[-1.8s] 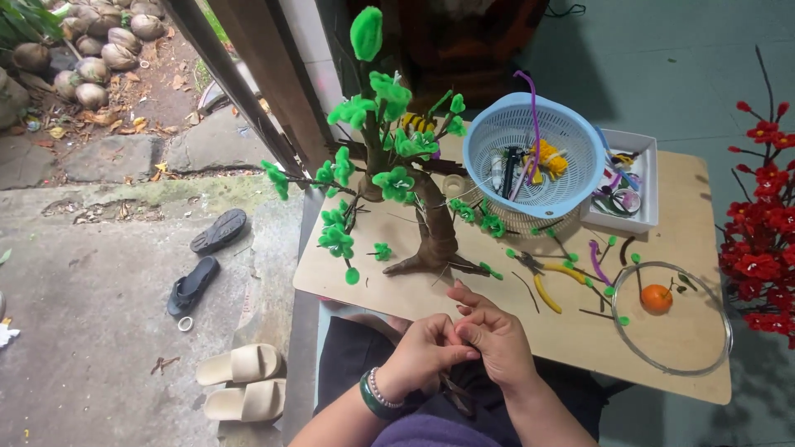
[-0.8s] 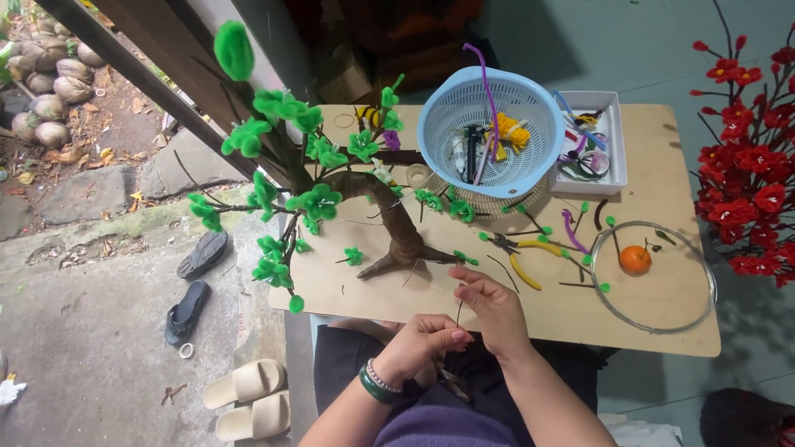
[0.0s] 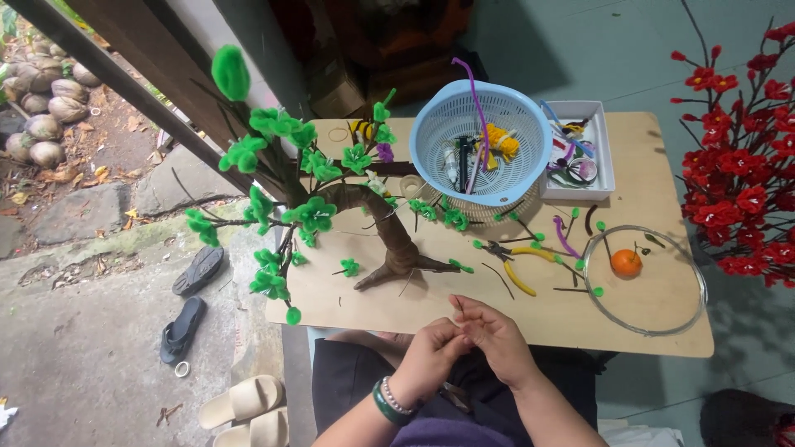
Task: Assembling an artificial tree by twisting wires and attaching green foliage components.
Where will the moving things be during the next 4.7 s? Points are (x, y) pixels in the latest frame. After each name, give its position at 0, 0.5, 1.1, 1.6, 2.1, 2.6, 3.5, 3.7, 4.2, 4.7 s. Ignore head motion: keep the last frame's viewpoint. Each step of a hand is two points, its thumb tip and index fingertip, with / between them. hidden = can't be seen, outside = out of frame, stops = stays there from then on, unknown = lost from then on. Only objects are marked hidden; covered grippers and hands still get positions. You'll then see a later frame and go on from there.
short brown wrapped wire stem: (460, 323) (483, 279) (490, 285) stops
tight dull grey wire ring: (645, 279) (645, 279) (645, 279) (645, 279) (636, 272) (619, 266) stops
loose shiny silver wire coil: hidden hidden hidden hidden hidden hidden hidden (668, 403) (770, 431) (504, 350)
left hand: (472, 337)/(470, 347) (473, 354)/(473, 341) (390, 329)/(393, 314) (411, 364)/(414, 337) (419, 382)/(420, 350) (426, 389)/(425, 359) (439, 438)/(435, 400) (446, 442)/(443, 401) (496, 415)/(507, 388) (427, 358)/(439, 354)
right hand: (461, 325)/(455, 322) (484, 291)/(496, 277) (598, 302)/(638, 292) (679, 350)/(699, 340) (639, 313)/(633, 308) (686, 364)/(694, 356) (629, 372)/(633, 369) (716, 421)/(727, 426) outside (590, 394)/(584, 364)

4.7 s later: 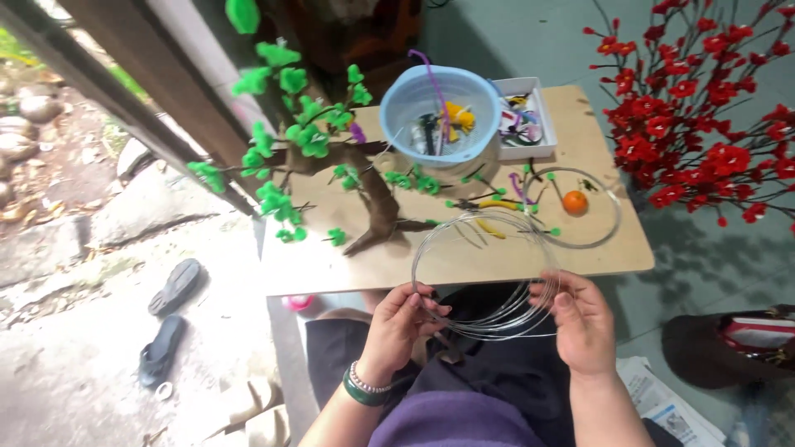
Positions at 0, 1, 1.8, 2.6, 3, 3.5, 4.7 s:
loose shiny silver wire coil: (486, 276) (451, 405) (444, 406) (444, 410) (470, 389) (466, 395) (410, 405)
left hand: (419, 295)/(430, 291) (383, 369)/(399, 364) (382, 365)/(389, 350) (393, 358)/(404, 348) (440, 396)/(450, 395) (435, 401)/(454, 406) (403, 369)/(410, 375)
right hand: (561, 296)/(554, 276) (496, 393)/(483, 392) (473, 390)/(471, 404) (488, 420)/(497, 432) (467, 400)/(463, 407) (457, 431)/(452, 439) (425, 377)/(419, 355)

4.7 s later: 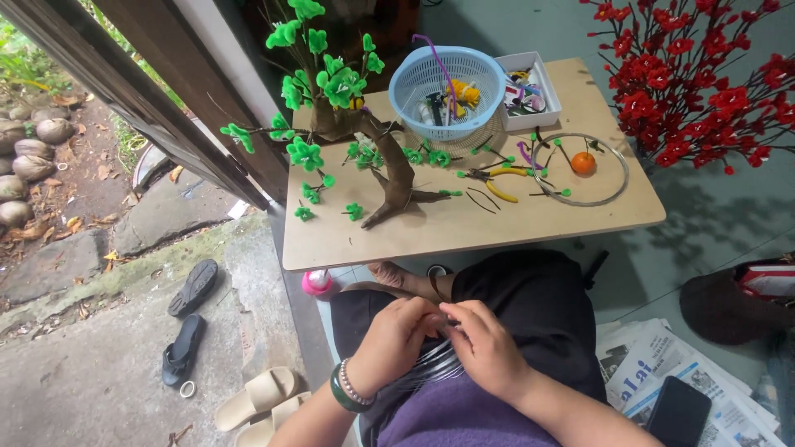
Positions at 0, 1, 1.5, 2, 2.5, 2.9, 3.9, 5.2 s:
loose shiny silver wire coil: (437, 354) (455, 354) (450, 346) (451, 354) (441, 334) (455, 338) stops
left hand: (428, 320)/(435, 325) (454, 344)/(463, 348) (446, 332)/(458, 329) (451, 345)/(459, 348) (426, 314)/(432, 288) (418, 337)/(428, 336) (434, 330)/(435, 320) (439, 332)/(440, 322)
right hand: (450, 329)/(443, 307) (484, 347)/(484, 358) (466, 327)/(460, 329) (463, 341)/(454, 344) (480, 317)/(471, 315) (497, 322)/(494, 309) (474, 319)/(464, 306) (464, 322)/(454, 310)

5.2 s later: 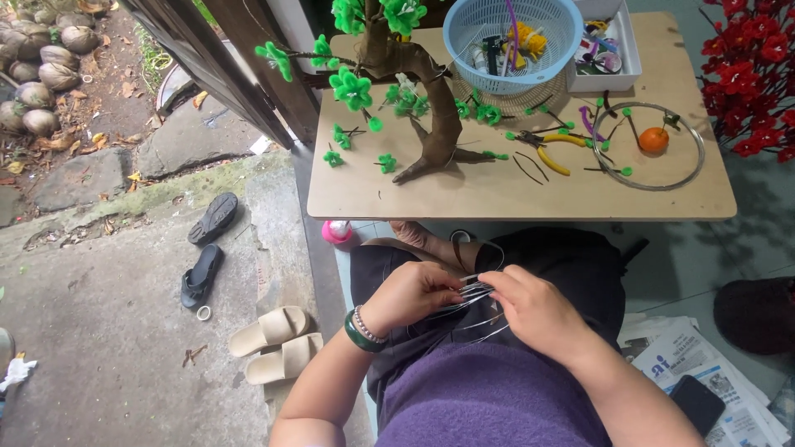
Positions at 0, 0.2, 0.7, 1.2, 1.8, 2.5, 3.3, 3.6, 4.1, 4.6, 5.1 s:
loose shiny silver wire coil: (473, 304) (475, 307) (468, 297) (483, 283) (502, 305) (449, 341) (469, 259) stops
yellow-handled pliers: (545, 147) (545, 147) (545, 147) (545, 147) (545, 147) (545, 147) (569, 116) (599, 118) (546, 211) (533, 204) (533, 202)
left hand: (464, 299)/(466, 289) (467, 304)/(469, 295) (431, 313)/(435, 296) (404, 304)/(402, 308) (351, 277)/(363, 272) (497, 262)/(498, 265) (488, 215)/(489, 187) (479, 221)/(495, 206) (488, 221)/(503, 194) (493, 222)/(508, 196) (495, 219)/(507, 196)
right hand: (491, 293)/(482, 279) (488, 302)/(476, 278) (508, 295)/(497, 283) (527, 308)/(529, 312) (521, 320)/(519, 323) (549, 195)/(541, 185) (580, 119)/(570, 121) (615, 127)/(597, 138) (544, 209)/(540, 225) (528, 201)/(545, 218) (526, 199)/(547, 218)

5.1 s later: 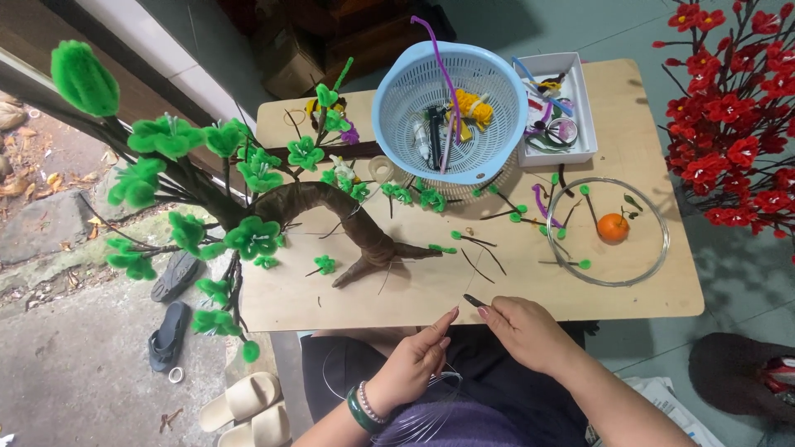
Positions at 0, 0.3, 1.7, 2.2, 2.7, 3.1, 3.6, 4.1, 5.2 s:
loose shiny silver wire coil: (416, 404) (418, 405) (424, 401) (431, 403) (430, 399) (433, 396) (427, 398) (426, 400) (429, 391)
yellow-handled pliers: (489, 310) (488, 311) (493, 306) (478, 313) (483, 302) (491, 287) (476, 292) (486, 295) (487, 298)
left hand: (445, 342)/(459, 309) (448, 343)/(461, 310) (447, 321)/(457, 313) (458, 313)/(445, 308) (461, 308)/(463, 309) (465, 300)/(469, 301) (456, 328)/(442, 308) (424, 327)/(434, 320) (455, 315)/(461, 316)
right hand: (481, 309)/(505, 331) (480, 309)/(505, 331) (484, 302)/(505, 322) (471, 308)/(495, 333) (468, 298)/(492, 319) (475, 279)/(503, 307) (459, 303)/(463, 300) (484, 294)/(491, 318) (473, 292)/(501, 318)

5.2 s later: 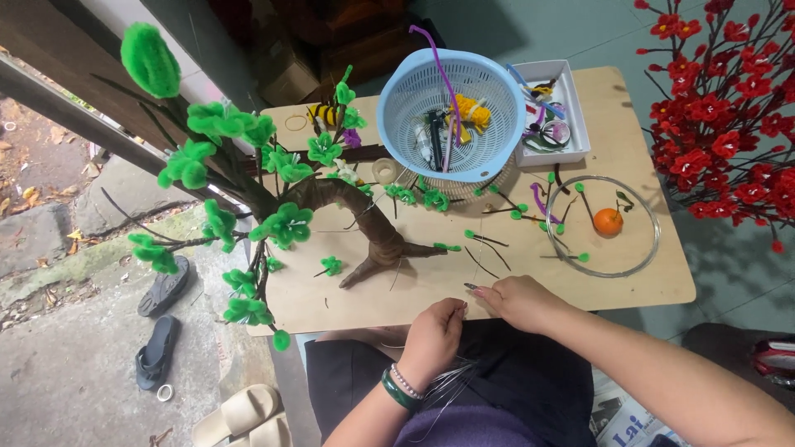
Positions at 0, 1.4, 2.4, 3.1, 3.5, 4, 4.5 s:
loose shiny silver wire coil: (437, 387) (446, 388) (452, 386) (454, 390) (458, 390) stops
yellow-handled pliers: (489, 294) (485, 312) (490, 286) (500, 277) (483, 313) (481, 297) (489, 287)
left hand: (460, 311)/(465, 313) (445, 320)/(451, 306) (450, 303)/(449, 285) (429, 319)/(440, 312) (441, 323)/(448, 308) (456, 310)/(460, 294) (453, 301)/(457, 289)
right hand: (476, 288)/(503, 313) (478, 302)/(485, 342) (476, 285)/(497, 306) (501, 272)/(485, 297) (475, 309)/(478, 341) (470, 289)/(498, 315) (475, 277)/(506, 307)

